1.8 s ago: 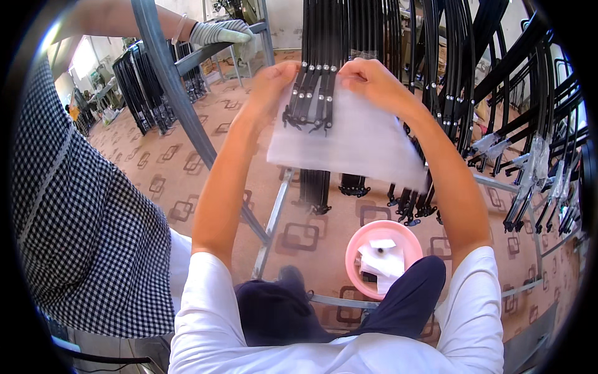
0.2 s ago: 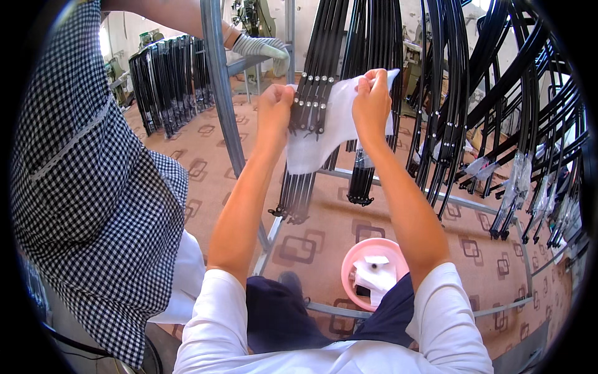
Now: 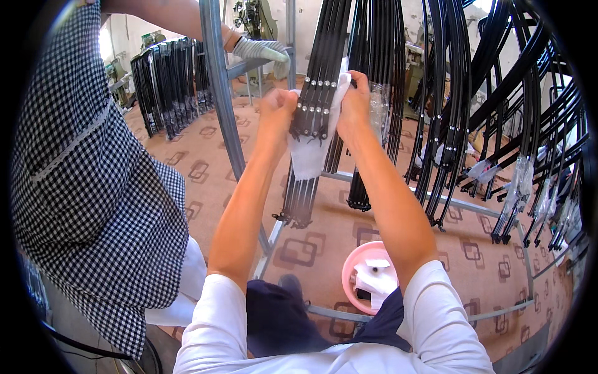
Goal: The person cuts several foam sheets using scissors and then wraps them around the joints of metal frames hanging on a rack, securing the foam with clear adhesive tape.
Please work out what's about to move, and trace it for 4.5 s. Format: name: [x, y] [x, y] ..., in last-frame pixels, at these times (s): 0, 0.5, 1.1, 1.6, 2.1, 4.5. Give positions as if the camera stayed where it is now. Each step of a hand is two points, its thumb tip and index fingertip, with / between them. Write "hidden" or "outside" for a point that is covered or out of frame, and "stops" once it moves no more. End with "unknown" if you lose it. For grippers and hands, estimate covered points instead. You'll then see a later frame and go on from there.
white foam sheet: [316, 140] [289, 99] [298, 105] [289, 105] [319, 118] [316, 141]
bundle of black metal frames: [317, 97] [327, 98] [333, 97] [320, 96] [320, 114] [337, 160]
left hand: [294, 92]/[296, 99] [308, 95]/[308, 98] [288, 81]/[284, 78] [274, 82]/[276, 76] [343, 106]/[339, 103] [334, 104]/[337, 105]
right hand: [340, 82]/[344, 73] [326, 69]/[309, 75] [334, 67]/[321, 71] [319, 90]/[315, 86] [323, 85]/[315, 84] [366, 283]/[367, 277]

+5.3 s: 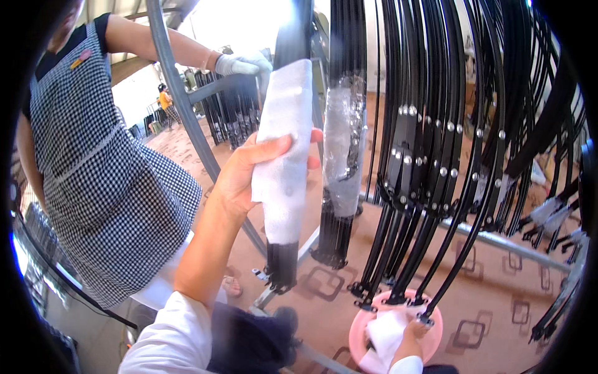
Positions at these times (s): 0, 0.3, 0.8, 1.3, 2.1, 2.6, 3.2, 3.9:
white foam sheet: [284, 150] [298, 150] [295, 144] [304, 158] [334, 164] [331, 145] [299, 146] [299, 144]
roll of clear tape: hidden [419, 330] [355, 322] [208, 72] [269, 91] [317, 66] [244, 74] [235, 103]
bundle of black metal frames: [286, 140] [299, 142] [295, 136] [300, 132] [330, 133] [329, 125] [296, 118] [300, 121]
left hand: [287, 137]/[310, 124] [288, 115]/[313, 115] [267, 91]/[277, 80] [282, 82]/[314, 93] [317, 83]/[324, 91] [310, 76]/[324, 87] [274, 75]/[287, 92] [265, 81]/[271, 89]
right hand: [415, 316]/[423, 322] [435, 331]/[431, 330] [421, 322]/[407, 286] outside/[304, 15] [331, 41]/[372, 40] [382, 29]/[388, 35] [358, 96]/[303, 101] [310, 90]/[333, 78]

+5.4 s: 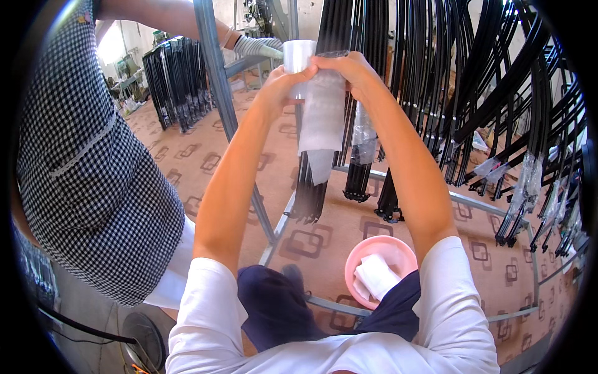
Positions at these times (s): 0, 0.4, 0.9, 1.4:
white foam sheet: [322, 117] [322, 123] [335, 141] [347, 145]
roll of clear tape: [299, 67] [266, 76] [372, 94] [370, 105]
bundle of black metal frames: [325, 101] [323, 107] [341, 111] [349, 124]
left hand: [314, 67]/[307, 65] [275, 80]/[282, 71] [368, 120]/[349, 87] [355, 91]/[351, 81]
right hand: [313, 63]/[317, 64] [313, 72]/[319, 73] [400, 83]/[378, 73] [377, 90]/[375, 84]

